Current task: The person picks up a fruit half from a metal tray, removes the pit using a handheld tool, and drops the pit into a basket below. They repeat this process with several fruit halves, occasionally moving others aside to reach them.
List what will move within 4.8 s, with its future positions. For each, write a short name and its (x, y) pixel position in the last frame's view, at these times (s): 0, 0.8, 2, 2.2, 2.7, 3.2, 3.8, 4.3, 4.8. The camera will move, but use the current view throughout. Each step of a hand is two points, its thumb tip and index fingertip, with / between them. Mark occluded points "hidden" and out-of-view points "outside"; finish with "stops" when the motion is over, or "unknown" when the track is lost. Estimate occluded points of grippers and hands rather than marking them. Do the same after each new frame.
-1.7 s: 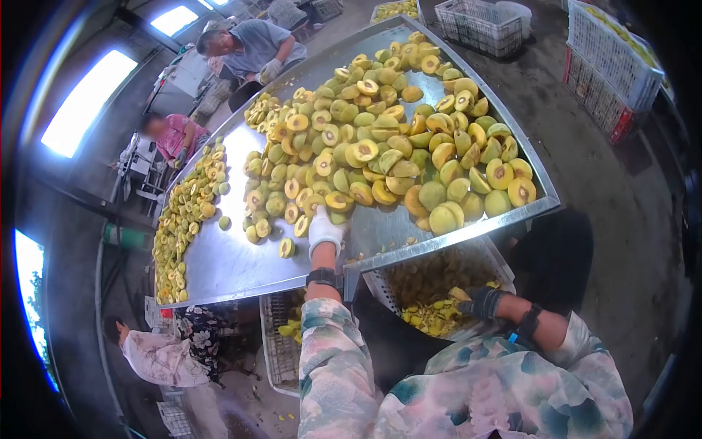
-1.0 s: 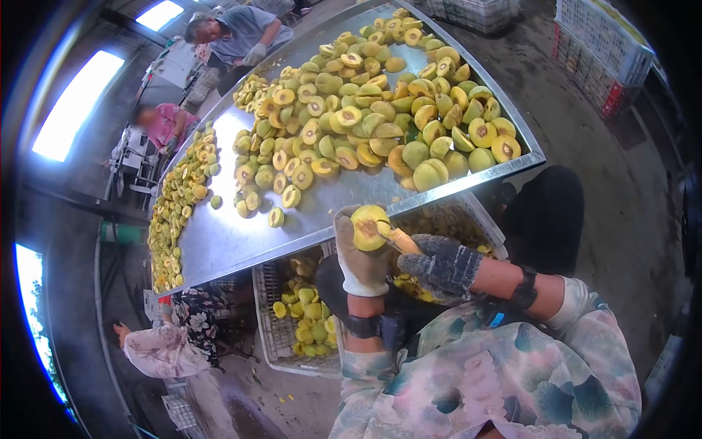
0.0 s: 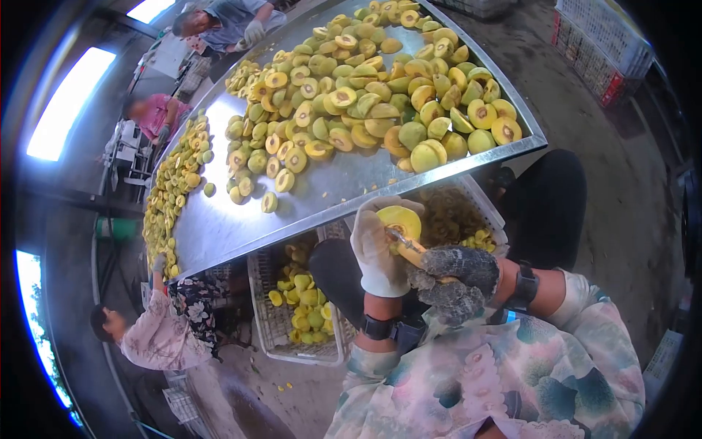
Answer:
wooden-handled pitting tool: (409, 248) (445, 245) (387, 233) (391, 240) (401, 257) (441, 255) (442, 227) (411, 216) (404, 229)
green peach half: (269, 202) (269, 202) (360, 224) (366, 230) (389, 239) (306, 264) hidden hidden hidden
yellow-green peach half: (284, 180) (284, 180) (284, 180) (284, 180) (284, 180) (284, 180) (329, 177) (365, 202) (377, 221)
left hand: (366, 218)/(395, 204) (258, 231)/(237, 230) (321, 213)/(354, 200) (328, 218)/(362, 204) (366, 211)/(394, 218) (289, 250)/(296, 245) (336, 177)/(323, 166) (341, 206)/(362, 189) (354, 215)/(375, 200)
right hand: (426, 258)/(422, 279) (446, 259)/(445, 248) (386, 257)/(387, 256) (388, 264)/(389, 258) (415, 269)/(417, 289) (442, 267)/(439, 260) (456, 257)/(449, 255) (414, 235)/(413, 245) (400, 248)/(399, 255)

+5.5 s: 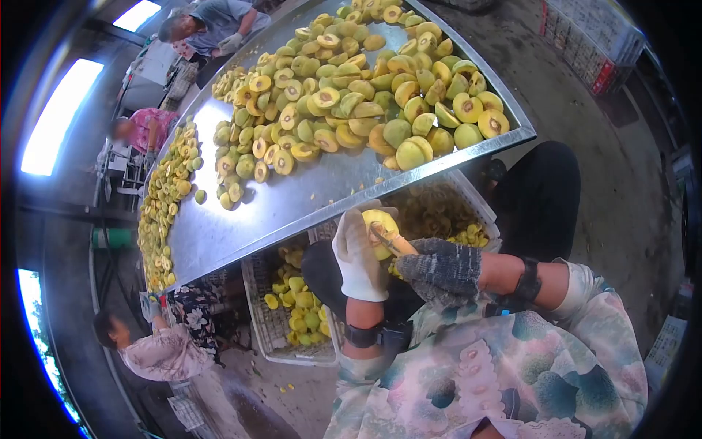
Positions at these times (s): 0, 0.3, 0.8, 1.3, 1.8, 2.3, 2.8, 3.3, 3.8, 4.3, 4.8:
wooden-handled pitting tool: (399, 245) (407, 237) (408, 244) (423, 240) (439, 233) (436, 209) (393, 213) (391, 229) (400, 232) (409, 233) (423, 241)
yellow-green peach half: (380, 232) (389, 220) (397, 219) (288, 274) hidden hidden hidden hidden hidden hidden hidden
orange peach half: (381, 139) (381, 139) (381, 139) (381, 139) (381, 139) (355, 156) (363, 203) (374, 213) (389, 217) (401, 215) (320, 238)
left hand: (346, 213)/(376, 207) (367, 205)/(385, 203) (366, 202)/(397, 199) (276, 264)/(268, 261) (371, 149)/(353, 140) (340, 151)/(352, 149) (334, 199)/(353, 187) (345, 213)/(354, 203) (357, 206)/(374, 205) (359, 202)/(392, 196) (290, 238)/(307, 227)
right hand: (400, 263)/(405, 280) (408, 259)/(414, 276) (421, 249)/(422, 271) (427, 262)/(429, 263) (452, 267)/(438, 249) (435, 230)/(433, 232) (390, 234)/(387, 236) (388, 249)/(388, 257) (407, 247)/(413, 270) (421, 250)/(416, 266) (440, 265)/(434, 250)

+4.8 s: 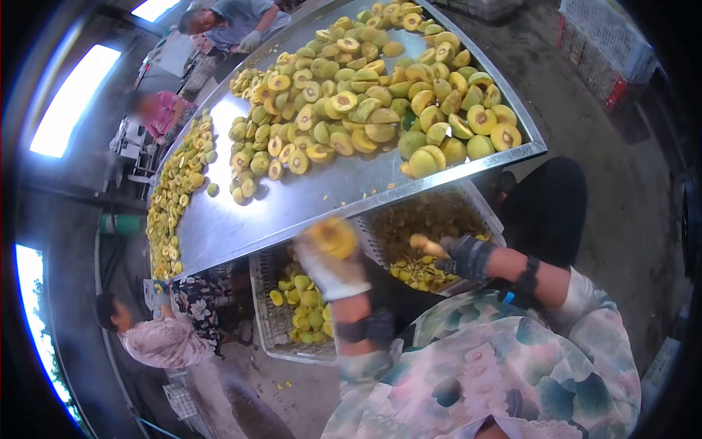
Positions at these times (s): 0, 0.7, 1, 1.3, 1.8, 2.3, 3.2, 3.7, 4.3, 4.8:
wooden-handled pitting tool: (431, 248) (450, 234) (448, 231) (450, 233) (453, 215) (416, 228) (422, 238) (453, 230) (466, 225) (473, 222)
yellow-green peach half: (422, 164) (422, 164) (422, 164) (423, 163) (376, 179) (400, 210) (383, 223) hidden hidden hidden
green peach half: (411, 145) (411, 145) (411, 145) (411, 145) (411, 145) (411, 145) (411, 145) (411, 145) (410, 134) (380, 150)
left hand: (302, 236)/(319, 227) (417, 230)/(419, 229) (414, 224)/(414, 217) (424, 166)/(397, 157) (359, 167)/(374, 161) (372, 194)/(383, 190) (353, 212)/(377, 208) (283, 255)/(272, 250) (406, 158)/(415, 133) (387, 162)/(375, 140)
right hand: (445, 272)/(440, 257) (449, 253)/(455, 243) (445, 249)/(451, 240) (446, 249)/(450, 240) (449, 238)/(452, 231) (414, 251)/(420, 244) (440, 246)/(424, 260) (451, 246)/(456, 250) (460, 238)/(466, 238) (467, 239)/(471, 238)

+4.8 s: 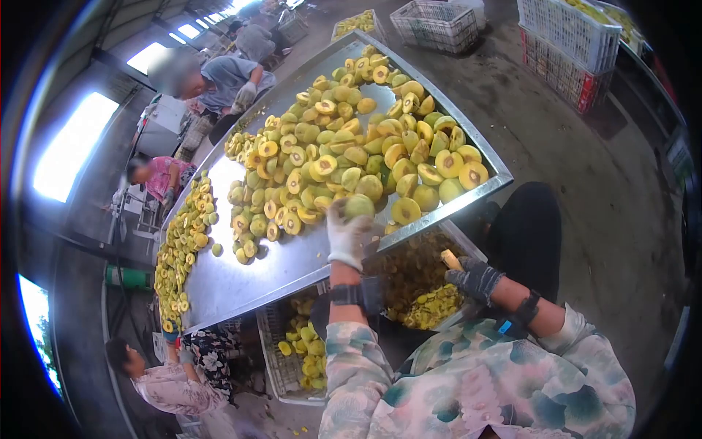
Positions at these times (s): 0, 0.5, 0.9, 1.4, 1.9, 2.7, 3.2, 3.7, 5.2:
wooden-handled pitting tool: (451, 260) (400, 269) (394, 272) (402, 277) (398, 284) (392, 286) (388, 289) (386, 285) (433, 278)
green peach half: (359, 209) (359, 256) (369, 261) (372, 263) (373, 271) (375, 269) (371, 270) (375, 270) (301, 313)
left hand: (364, 219)/(353, 200) (329, 254)/(368, 246) (354, 264)/(362, 243) (370, 280)/(360, 245) (364, 273)/(355, 260) (348, 257)/(364, 249) (343, 258)/(365, 250) (353, 255)/(374, 251) (303, 304)/(285, 296)
right hand: (446, 276)/(453, 274) (399, 291)/(404, 285) (392, 293)/(392, 287) (399, 298)/(400, 296) (395, 301)/(392, 304) (390, 301)/(390, 310) (383, 308)/(380, 315) (398, 301)/(392, 312) (436, 290)/(444, 279)

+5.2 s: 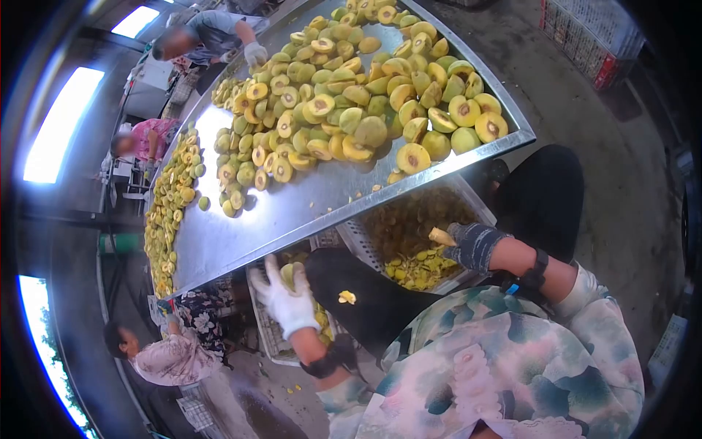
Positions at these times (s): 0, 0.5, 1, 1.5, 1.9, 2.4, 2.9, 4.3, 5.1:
wooden-handled pitting tool: (441, 237) (462, 224) (416, 214) (397, 240) (401, 250) (398, 264) (429, 252) (403, 235) (396, 255)
golden peach half: (414, 158) (424, 152) (371, 196) (365, 232) (371, 242) (367, 244) hidden hidden hidden
orange-yellow peach half: (356, 148) (356, 148) (356, 148) (356, 148) (356, 148) (356, 148) (356, 148) (374, 213) (384, 227)
left hand: (294, 264)/(274, 255) (421, 158)/(402, 146) (362, 185)/(369, 182) (326, 215)/(368, 203) (344, 213)/(379, 209) (341, 218)/(382, 214) (298, 213)/(277, 208) (351, 216)/(352, 199) (345, 212)/(374, 201)
right hand: (444, 252)/(452, 239) (458, 241)/(464, 224) (417, 241)/(416, 231) (401, 265)/(406, 246) (400, 278)/(405, 259) (414, 276)/(416, 293) (433, 268)/(438, 257) (398, 258)/(396, 256) (409, 271)/(403, 286)

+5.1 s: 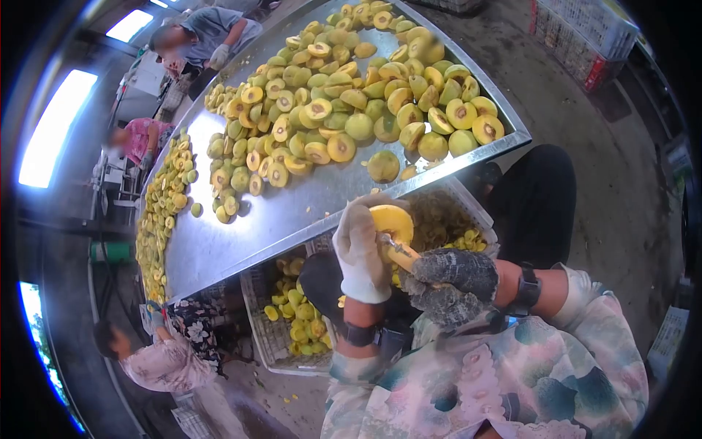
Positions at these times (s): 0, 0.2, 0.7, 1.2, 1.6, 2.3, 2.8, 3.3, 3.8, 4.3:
wooden-handled pitting tool: (403, 255) (396, 255) (434, 241) (452, 227) (418, 213) (415, 236) (417, 252) (405, 257) (401, 263) (394, 271)
brownish-green peach half: (383, 166) (383, 166) (383, 166) (375, 146) (369, 194) (391, 221) (402, 228) (391, 233) (385, 241) (378, 247)
left hand: (351, 211)/(379, 201) (333, 217)/(373, 201) (300, 239)/(267, 230) (381, 158)/(372, 138) (331, 191)/(366, 177) (362, 212)/(371, 201) (374, 215)/(388, 208) (357, 226)/(381, 208) (352, 232)/(379, 215) (345, 239)/(375, 219)
right hand: (416, 270)/(410, 286) (418, 265)/(407, 279) (434, 260)/(438, 254) (451, 243)/(453, 239) (418, 238)/(416, 239) (415, 259)/(417, 270) (422, 268)/(425, 281) (420, 271)/(420, 287) (411, 285)/(406, 289) (410, 283)/(412, 298)

